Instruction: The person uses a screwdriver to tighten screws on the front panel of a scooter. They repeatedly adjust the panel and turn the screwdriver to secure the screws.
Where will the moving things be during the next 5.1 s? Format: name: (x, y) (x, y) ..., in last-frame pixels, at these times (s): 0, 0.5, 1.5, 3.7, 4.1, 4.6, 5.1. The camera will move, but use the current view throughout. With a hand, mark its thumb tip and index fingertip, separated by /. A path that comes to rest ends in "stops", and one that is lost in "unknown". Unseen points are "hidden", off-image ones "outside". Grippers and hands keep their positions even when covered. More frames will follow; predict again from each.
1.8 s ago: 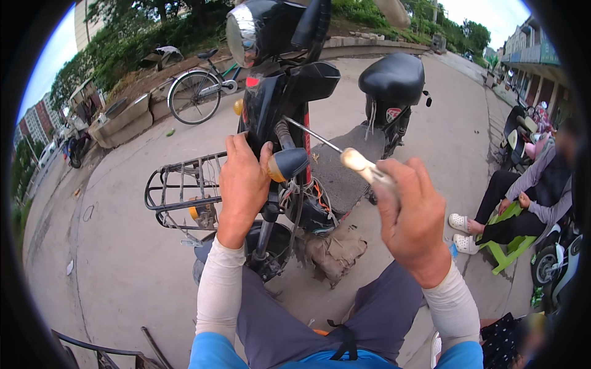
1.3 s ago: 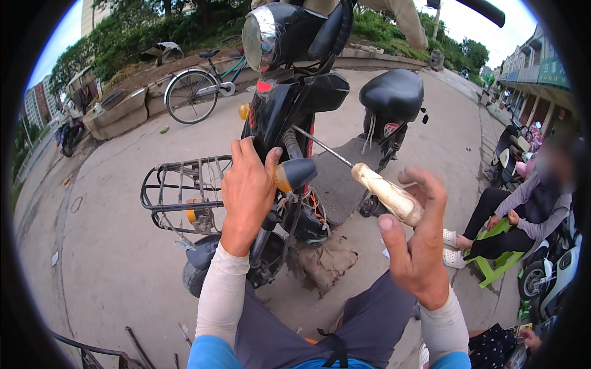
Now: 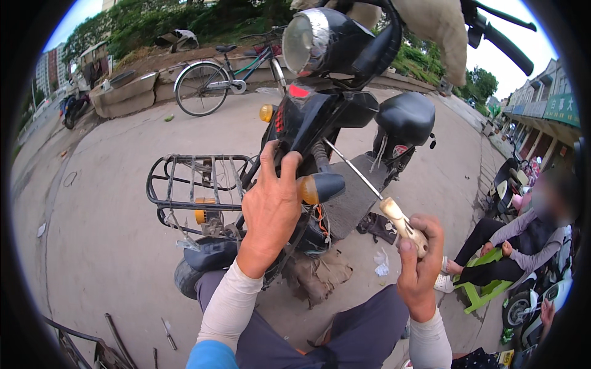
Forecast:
cream-handled screwdriver: (388, 206) (381, 190) (389, 197) (376, 210) (382, 218) (403, 200) (386, 198)
left hand: (292, 180)/(295, 153) (301, 159)/(275, 151) (291, 159)/(266, 146) (329, 195)/(309, 173) (330, 204)/(319, 179) (330, 191)/(308, 176) (327, 128)/(276, 88)
right hand: (405, 241)/(412, 221) (406, 232)/(415, 206) (393, 228)/(413, 206) (387, 252)/(402, 231) (390, 254)/(403, 237) (422, 231)/(429, 211) (401, 236)/(413, 216)

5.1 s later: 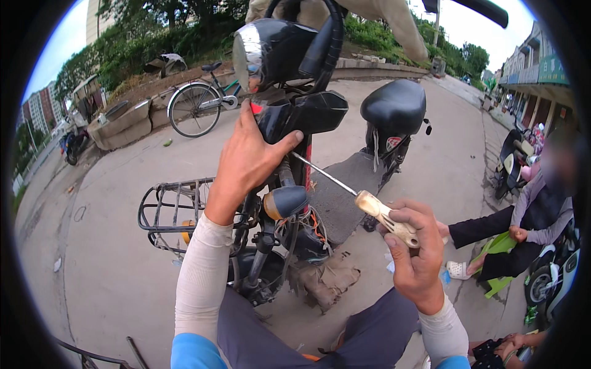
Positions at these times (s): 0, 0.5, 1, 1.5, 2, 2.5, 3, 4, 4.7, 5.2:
cream-handled screwdriver: (364, 199) (348, 205) (338, 209) (348, 201) (357, 195) (359, 198) (356, 204) (347, 199) (357, 184) (354, 191)
black scooter front panel: (284, 120) (282, 120) (281, 115) (284, 111) stops
left hand: (297, 136)/(244, 104) (289, 135)/(249, 103) (279, 126)/(257, 105) (287, 125)/(248, 97) (292, 121)/(245, 96) (293, 124)/(245, 97) stops
right hand: (388, 237)/(395, 215) (371, 245)/(375, 222) (352, 252)/(359, 220) (365, 239)/(368, 218) (370, 220)/(376, 197) (369, 220)/(380, 190) (364, 229)/(375, 195) (357, 222)/(362, 201) (379, 184)/(368, 196) (372, 209)/(371, 205)

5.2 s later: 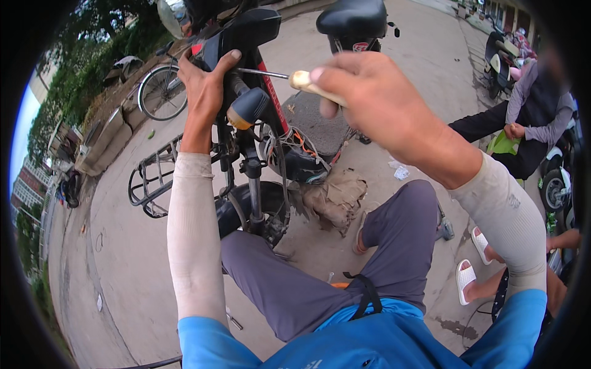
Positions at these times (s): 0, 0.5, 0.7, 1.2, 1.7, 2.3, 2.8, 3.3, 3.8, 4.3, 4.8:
cream-handled screwdriver: (300, 80) (295, 59) (276, 79) (293, 80) (294, 90) (306, 85) (302, 83) (297, 84) (276, 83) (294, 65) (305, 69)
left hand: (238, 54)/(188, 51) (241, 52)/(191, 50) (238, 52)/(187, 51) (238, 52)/(188, 50) (238, 52)/(189, 51) (239, 54)/(191, 52) (238, 53)/(188, 53) (227, 64)/(198, 51) (218, 89)/(203, 58) (227, 83)/(197, 57) (229, 82)/(197, 55)
right hand: (324, 91)/(327, 91) (314, 62)/(316, 29) (308, 108)/(292, 69) (325, 102)/(317, 79) (319, 115)/(316, 91) (326, 96)/(330, 83) (325, 100)/(324, 92) (320, 112)/(318, 88) (293, 91)/(301, 79) (314, 61)/(319, 54) (330, 79)/(329, 76)

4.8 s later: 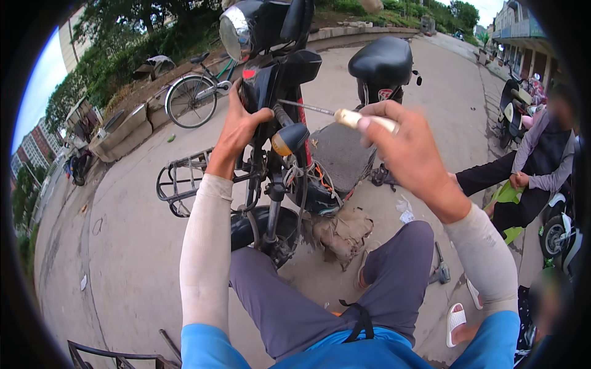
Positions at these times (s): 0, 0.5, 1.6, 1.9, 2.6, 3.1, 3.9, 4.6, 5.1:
cream-handled screwdriver: (344, 116) (340, 125) (348, 93) (322, 77) (309, 76) (319, 75) (295, 144) (290, 143) (298, 141)
black scooter front panel: (273, 80) (272, 81) (270, 85) (273, 80) (267, 78) (269, 83) (269, 89) (270, 88) (292, 86)
left hand: (271, 111)/(244, 78) (267, 112)/(242, 81) (277, 90)/(245, 70) (273, 92)/(239, 72) (262, 91)/(239, 84) (276, 97)/(233, 74) (274, 94)/(237, 76) (282, 102)/(239, 76) (306, 54)/(273, 12)
right hand: (362, 129)/(361, 125) (358, 138)/(358, 127) (327, 88)/(330, 78) (303, 76)/(297, 65) (302, 74)/(283, 64) (306, 76)/(288, 67) (288, 135)/(291, 108) (286, 132)/(287, 108) (291, 133)/(291, 108)

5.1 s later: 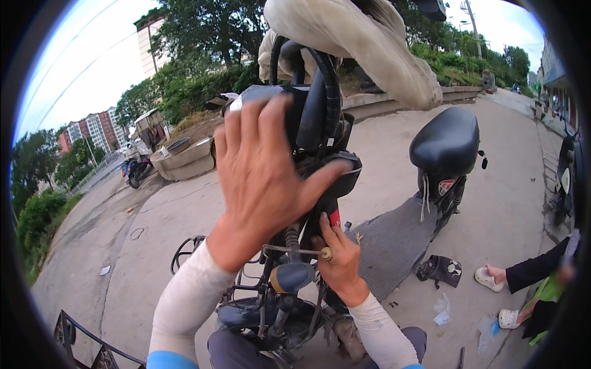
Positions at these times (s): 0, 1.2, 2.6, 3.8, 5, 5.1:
cream-handled screwdriver: (322, 253) (314, 252) (303, 250) (315, 248) (352, 187) (351, 185)
black scooter front panel: (328, 184) (292, 185) (289, 182) (288, 176) (294, 179) (294, 177)
left hand: (334, 161)/(285, 103) (297, 116)/(280, 80) (275, 111)/(257, 80) (273, 113)/(254, 74) (288, 204)/(263, 174) (287, 205)/(262, 175)
right hand: (318, 240)/(321, 214) (310, 241)/(317, 211) (312, 244)/(312, 211) (311, 245)/(315, 233) (338, 180)/(330, 167) (336, 179)/(326, 166)

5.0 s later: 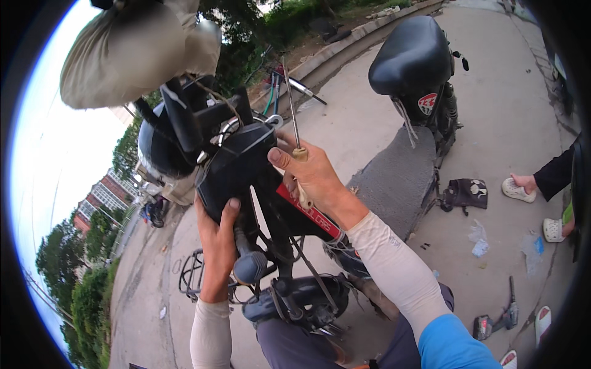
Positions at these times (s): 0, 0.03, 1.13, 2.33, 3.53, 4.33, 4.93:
cream-handled screwdriver: (299, 150) (296, 150) (290, 152) (286, 158) (418, 199) (289, 280) (279, 280)
black scooter front panel: (235, 171) (233, 169) (241, 162) (258, 159) (212, 173) (245, 178) (242, 177)
left hand: (235, 198)/(211, 177) (234, 198)/(210, 179) (237, 186)/(217, 137) (250, 159)/(265, 119) (260, 194)/(251, 161) (250, 225)/(222, 193) (247, 228)/(232, 204)
right hand: (269, 154)/(274, 139) (265, 155)/(269, 141) (257, 155)/(256, 138) (263, 163)/(254, 139) (430, 253)/(422, 191) (338, 310)/(299, 313) (325, 307)/(288, 305)

